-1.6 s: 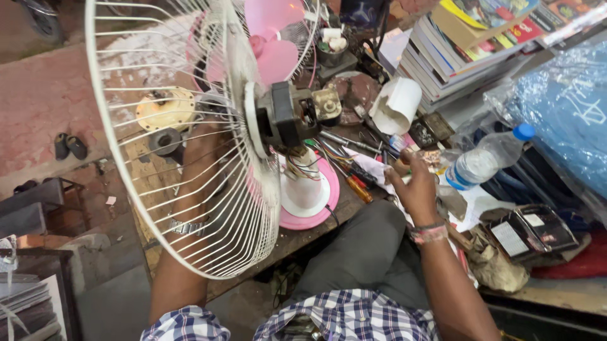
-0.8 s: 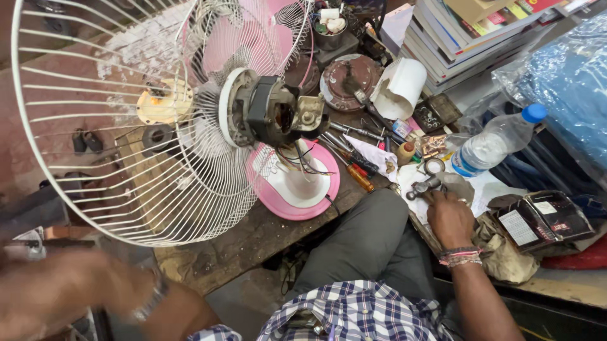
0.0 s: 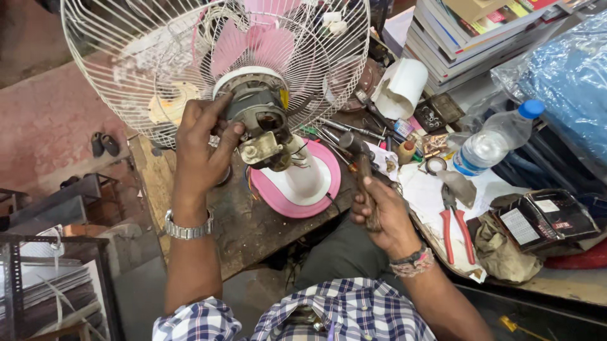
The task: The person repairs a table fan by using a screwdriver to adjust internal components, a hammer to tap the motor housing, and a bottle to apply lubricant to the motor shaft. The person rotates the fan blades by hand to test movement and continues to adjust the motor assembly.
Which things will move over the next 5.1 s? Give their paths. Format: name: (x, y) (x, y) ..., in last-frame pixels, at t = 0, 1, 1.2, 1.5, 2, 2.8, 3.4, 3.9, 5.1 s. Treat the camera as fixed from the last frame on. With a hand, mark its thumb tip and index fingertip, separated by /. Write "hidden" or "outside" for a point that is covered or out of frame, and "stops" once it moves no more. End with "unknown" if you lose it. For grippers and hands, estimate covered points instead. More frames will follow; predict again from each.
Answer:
table fan with white grille and pink base: (252, 102) (239, 98) (235, 107) (242, 114) (244, 117) (243, 118) (242, 118) (245, 116) (244, 114)
ball-peen hammer with wooden handle: (364, 172) (340, 156) (364, 167) (375, 179) (373, 179) (372, 180) (369, 180) (370, 180) (312, 201)
left hand: (241, 126)/(229, 96) (247, 131)/(227, 104) (174, 175)/(148, 165) (63, 203)/(83, 179) (205, 128)/(208, 123) (208, 129)/(211, 128) (202, 122)/(219, 143) (204, 123)/(214, 120) (212, 120)/(221, 130)
right hand: (369, 181)/(359, 178) (340, 168)/(332, 164) (345, 191)/(356, 167) (357, 197)/(369, 175) (357, 197)/(367, 175) (357, 195)/(365, 173) (356, 194)/(363, 175) (356, 194)/(365, 173) (333, 198)/(313, 190)

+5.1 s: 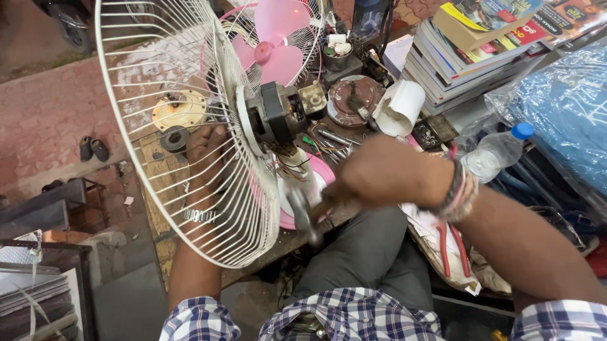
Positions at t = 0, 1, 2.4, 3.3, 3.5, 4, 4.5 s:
ball-peen hammer with wooden handle: (324, 207) (334, 181) (293, 91) (287, 50) (283, 41) (345, 57) (365, 52)
left hand: (224, 126)/(231, 136) (225, 120)/(232, 120) (225, 129)/(232, 126) (217, 125)/(230, 143) (220, 130)/(229, 130) (211, 112)/(228, 109) (214, 120)/(227, 146)
right hand: (345, 204)/(326, 196) (362, 200)/(343, 167) (319, 117)/(306, 82) (314, 84)/(302, 47) (311, 78)/(302, 39) (360, 89)/(363, 53) (370, 76)/(373, 57)

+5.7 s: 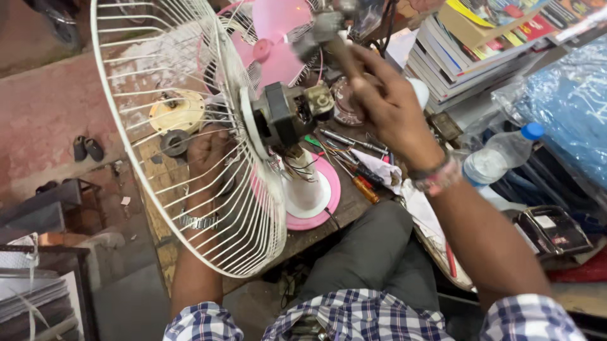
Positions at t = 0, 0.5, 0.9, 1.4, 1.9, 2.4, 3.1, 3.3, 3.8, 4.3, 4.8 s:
ball-peen hammer with wooden handle: (345, 61) (398, 135) (359, 130) (335, 147) (373, 155) (355, 151) (365, 148) (381, 175) (350, 209) stops
left hand: (225, 131)/(232, 142) (226, 129)/(228, 145) (225, 125)/(233, 146) (219, 122)/(230, 139) (219, 120)/(225, 132) (225, 129)/(228, 129) (215, 111)/(228, 135) (227, 123)/(229, 121) (216, 117)/(226, 133) (214, 116)/(229, 141) (215, 119)/(227, 139)
right hand: (354, 82)/(353, 47) (400, 160)/(409, 130) (364, 164)/(376, 128) (347, 179)/(350, 142) (376, 183)/(387, 151) (362, 182)/(369, 147) (375, 180)/(384, 150) (381, 197)/(390, 171) (353, 228)/(356, 206) stops

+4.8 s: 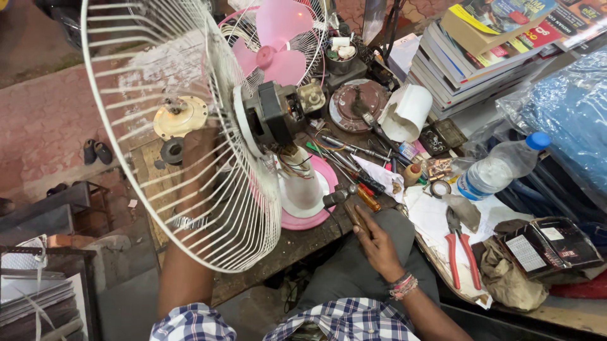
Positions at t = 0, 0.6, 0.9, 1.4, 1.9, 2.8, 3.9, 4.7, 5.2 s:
table fan with white grille and pink base: (250, 121) (251, 121) (252, 122) (253, 122) (250, 121) (253, 119) (236, 123) (224, 110) (242, 110)
ball-peen hammer with wooden handle: (351, 210) (352, 209) (351, 211) (350, 211) (348, 211) (349, 209) (422, 205) (461, 222) (445, 224)
left hand: (214, 122)/(226, 142) (217, 126)/(221, 146) (220, 138)/(218, 133) (224, 139)/(222, 129) (219, 129)/(223, 136) (207, 124)/(225, 135) (262, 226)/(256, 217) (246, 230)/(239, 218) (268, 233)/(253, 211)
right hand: (355, 229)/(358, 207) (355, 229)/(359, 208) (355, 229)/(359, 207) (353, 230)/(356, 208) (353, 229)/(356, 207) (355, 228)/(358, 206) (419, 225)/(431, 203) (398, 222)/(395, 209) (341, 218)/(339, 208)

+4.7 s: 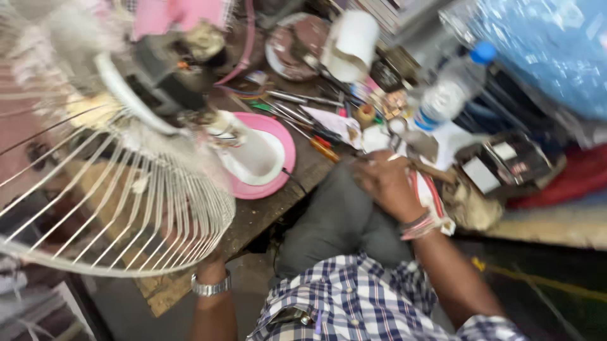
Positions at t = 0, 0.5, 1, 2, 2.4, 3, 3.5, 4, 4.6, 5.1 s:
table fan with white grille and pink base: (144, 93) (160, 90) (162, 87) (148, 85) stops
ball-peen hammer with wooden handle: (422, 167) (407, 171) stops
left hand: (206, 218)/(197, 207) (223, 218)/(205, 198) (165, 225)/(147, 208) (240, 151)/(214, 125) (222, 145)/(217, 140) (213, 145)/(218, 147) (205, 146)/(207, 146) (214, 161)/(216, 161) (210, 170)/(226, 168) (210, 154)/(214, 156)
right hand: (362, 178)/(357, 166) (305, 185)/(302, 175) stops

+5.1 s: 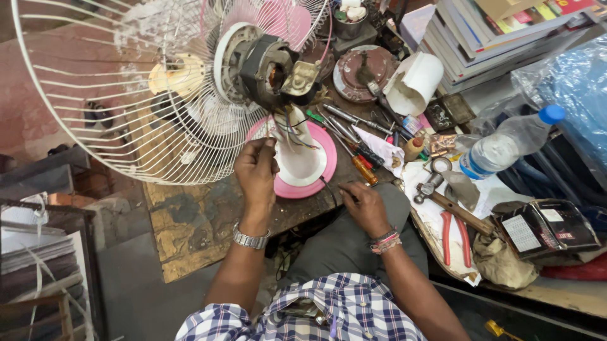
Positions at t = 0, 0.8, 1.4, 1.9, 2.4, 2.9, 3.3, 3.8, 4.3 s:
left hand: (271, 143)/(274, 146) (276, 164)/(277, 165) (276, 157)/(281, 164) (273, 157)/(281, 167) (301, 135)/(300, 129) (265, 134)/(265, 123) (266, 133)/(265, 127) (270, 143)/(265, 125) (287, 148)/(281, 128)

